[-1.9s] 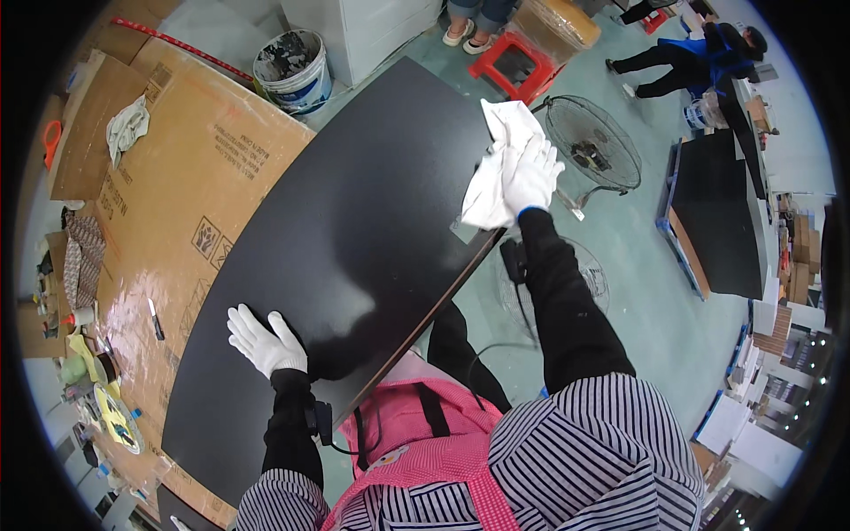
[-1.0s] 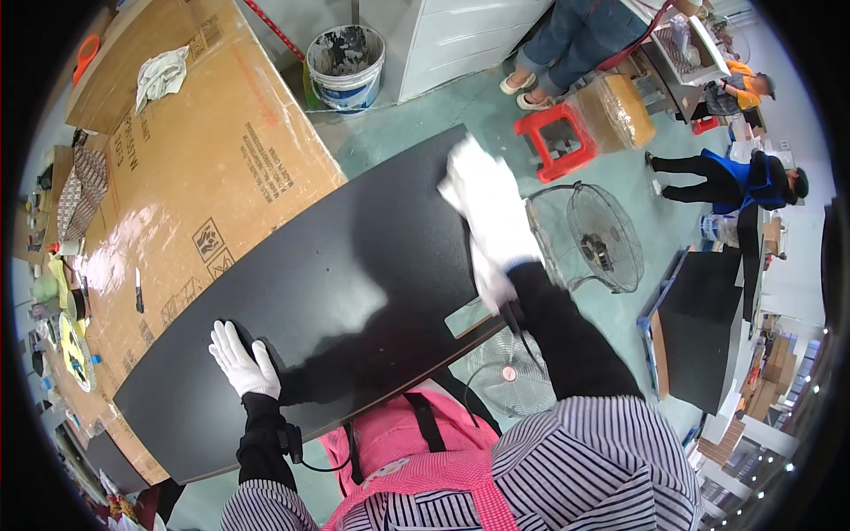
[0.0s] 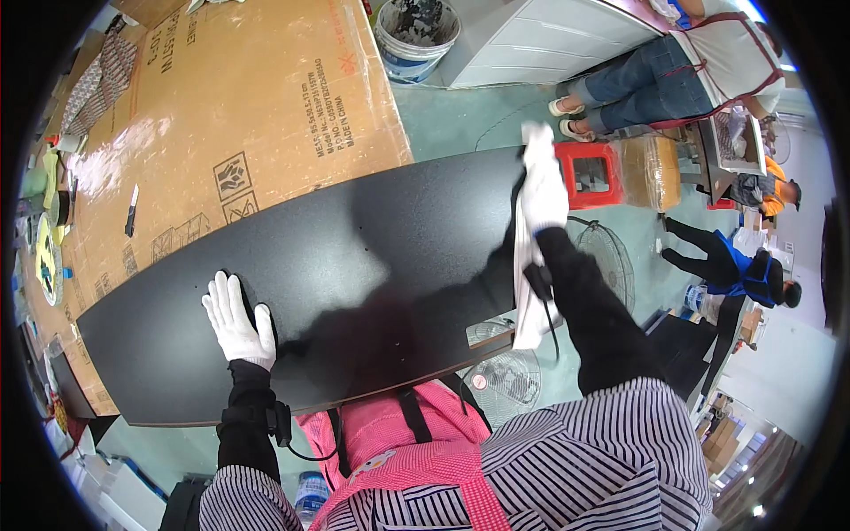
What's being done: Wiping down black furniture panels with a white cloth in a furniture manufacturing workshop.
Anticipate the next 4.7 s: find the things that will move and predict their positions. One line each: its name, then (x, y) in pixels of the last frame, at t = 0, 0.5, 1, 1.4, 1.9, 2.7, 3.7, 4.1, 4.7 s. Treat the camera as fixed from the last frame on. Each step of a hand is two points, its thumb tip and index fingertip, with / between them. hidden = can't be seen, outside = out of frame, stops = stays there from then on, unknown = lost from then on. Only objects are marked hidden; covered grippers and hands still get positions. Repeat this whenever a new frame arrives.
white wiping cloth: (530, 232) (547, 286) (527, 239) (519, 197) (546, 308) (543, 226) (523, 146) (546, 238) (559, 313)
right hand: (537, 156)/(538, 147) (548, 259)/(549, 232) (527, 218)/(532, 182) (524, 136)/(523, 121) (556, 269)/(559, 244) (541, 187)/(540, 169) (522, 127)/(526, 124) (545, 203)/(546, 172) (569, 276)/(571, 260)

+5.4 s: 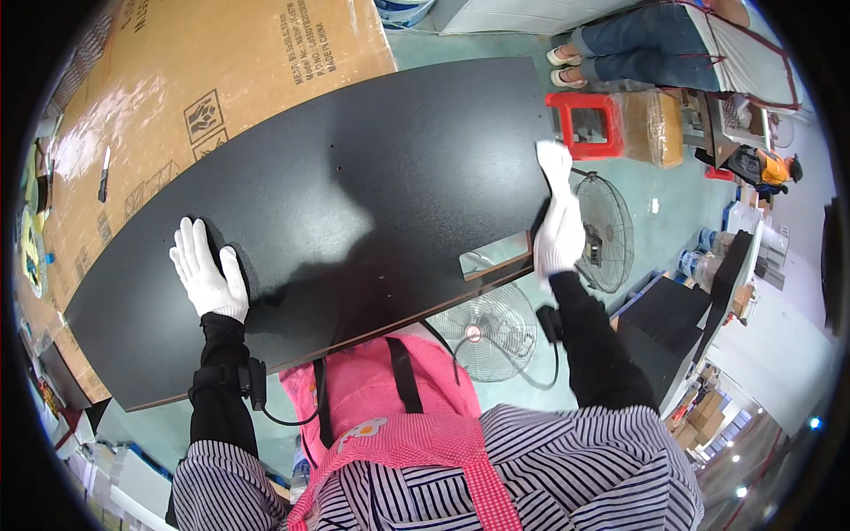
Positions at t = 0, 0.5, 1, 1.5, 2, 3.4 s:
white wiping cloth: (555, 192) (525, 56) (546, 175) (540, 171) (505, 38) (572, 285)
right hand: (560, 199)/(558, 176) (529, 32)/(542, 41) (548, 128)/(547, 126) (550, 167)/(544, 157) (514, 31)/(516, 29) (629, 265)/(614, 252)

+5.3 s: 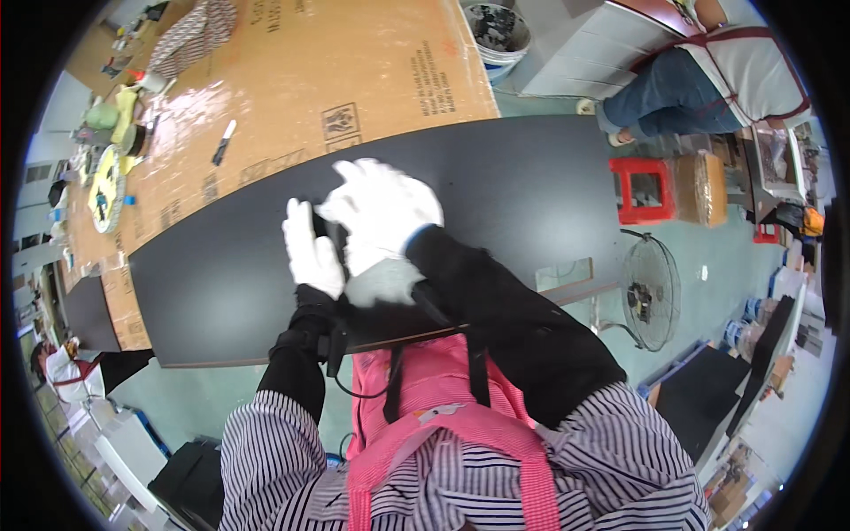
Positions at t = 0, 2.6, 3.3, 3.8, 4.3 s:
white wiping cloth: (361, 219) (549, 186) (282, 209) (514, 221) (243, 261)
left hand: (328, 235)/(306, 204) (596, 230)/(590, 217) (313, 177)/(305, 169) (567, 248)/(569, 233) (264, 240)/(252, 225)
right hand: (335, 201)/(344, 173) (533, 192)/(539, 194) (287, 199)/(292, 193) (493, 232)/(496, 233) (245, 252)/(249, 255)

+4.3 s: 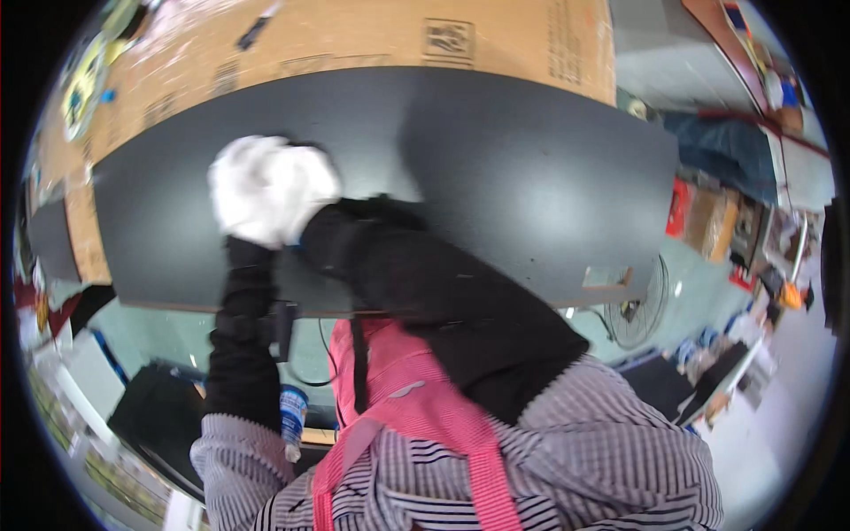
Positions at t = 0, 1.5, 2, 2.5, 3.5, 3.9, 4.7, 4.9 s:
white wiping cloth: (270, 183) (347, 226) (552, 273) (314, 261) (426, 155) (233, 138) (525, 103) (345, 76)
left hand: (309, 160)/(295, 137) (372, 217)/(363, 194) (535, 285)/(563, 268) (327, 236)/(317, 221) (490, 180)/(489, 163) (247, 112)/(243, 103) (574, 141)/(565, 130) (336, 94)/(351, 62)
right hand: (273, 170)/(276, 174) (353, 219)/(347, 219) (536, 271)/(537, 270) (291, 260)/(295, 262) (435, 169)/(439, 163) (224, 131)/(225, 137) (474, 107)/(479, 96) (328, 91)/(331, 77)

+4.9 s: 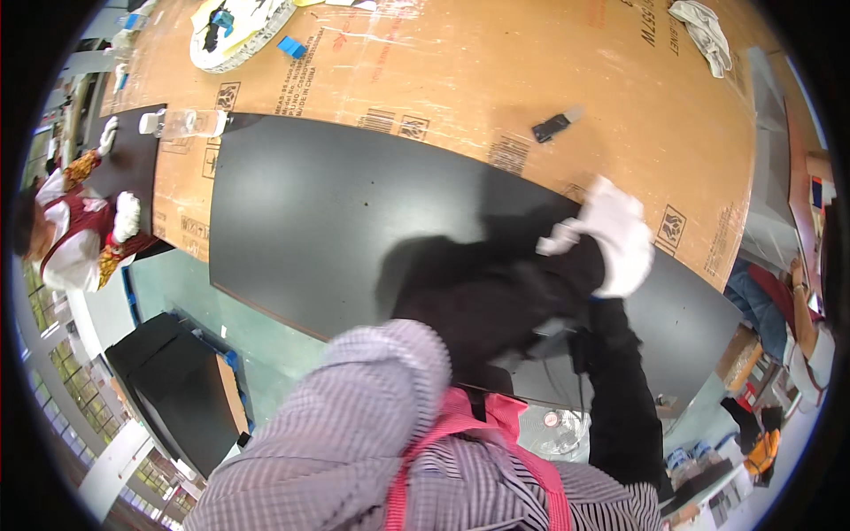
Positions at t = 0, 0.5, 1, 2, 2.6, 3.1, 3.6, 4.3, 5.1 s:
white wiping cloth: (591, 219) (308, 121) (569, 275) (249, 198) (510, 316) (600, 354) (246, 263) (482, 234) (360, 154)
left hand: (574, 226)/(599, 208) (299, 103)/(297, 96) (603, 302)/(604, 302) (260, 191)/(263, 169) (536, 344)/(544, 338) (605, 393)/(608, 385) (262, 260)/(260, 248) (553, 271)/(543, 258) (391, 168)/(386, 161)
right hand: (575, 226)/(577, 211) (295, 110)/(291, 113) (564, 264)/(579, 269) (247, 203)/(256, 198) (498, 313)/(510, 316) (597, 354)/(603, 351) (264, 254)/(252, 250) (461, 248)/(481, 249) (352, 159)/(370, 153)

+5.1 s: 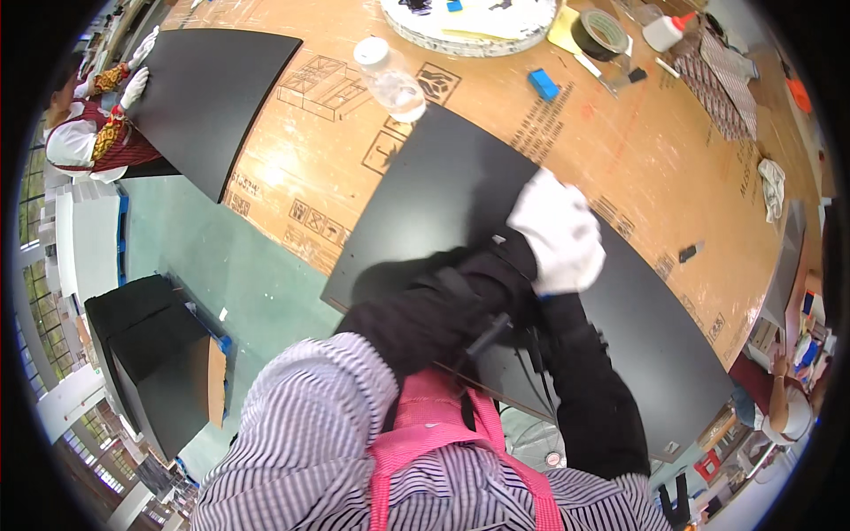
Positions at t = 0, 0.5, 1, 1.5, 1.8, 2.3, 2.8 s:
white wiping cloth: (547, 212) (363, 231) (648, 307) (586, 224) (461, 138) (357, 280) (557, 411)
left hand: (577, 239)/(576, 231) (375, 216)/(380, 204) (650, 316)/(671, 306) (618, 257)/(610, 250) (482, 117)/(480, 117) (373, 281)/(371, 264) (580, 416)/(583, 407)
right hand: (539, 215)/(558, 216) (367, 237)/(371, 245) (625, 311)/(644, 315) (581, 238)/(608, 236) (445, 127)/(457, 117) (377, 271)/(380, 277) (543, 403)/(559, 396)

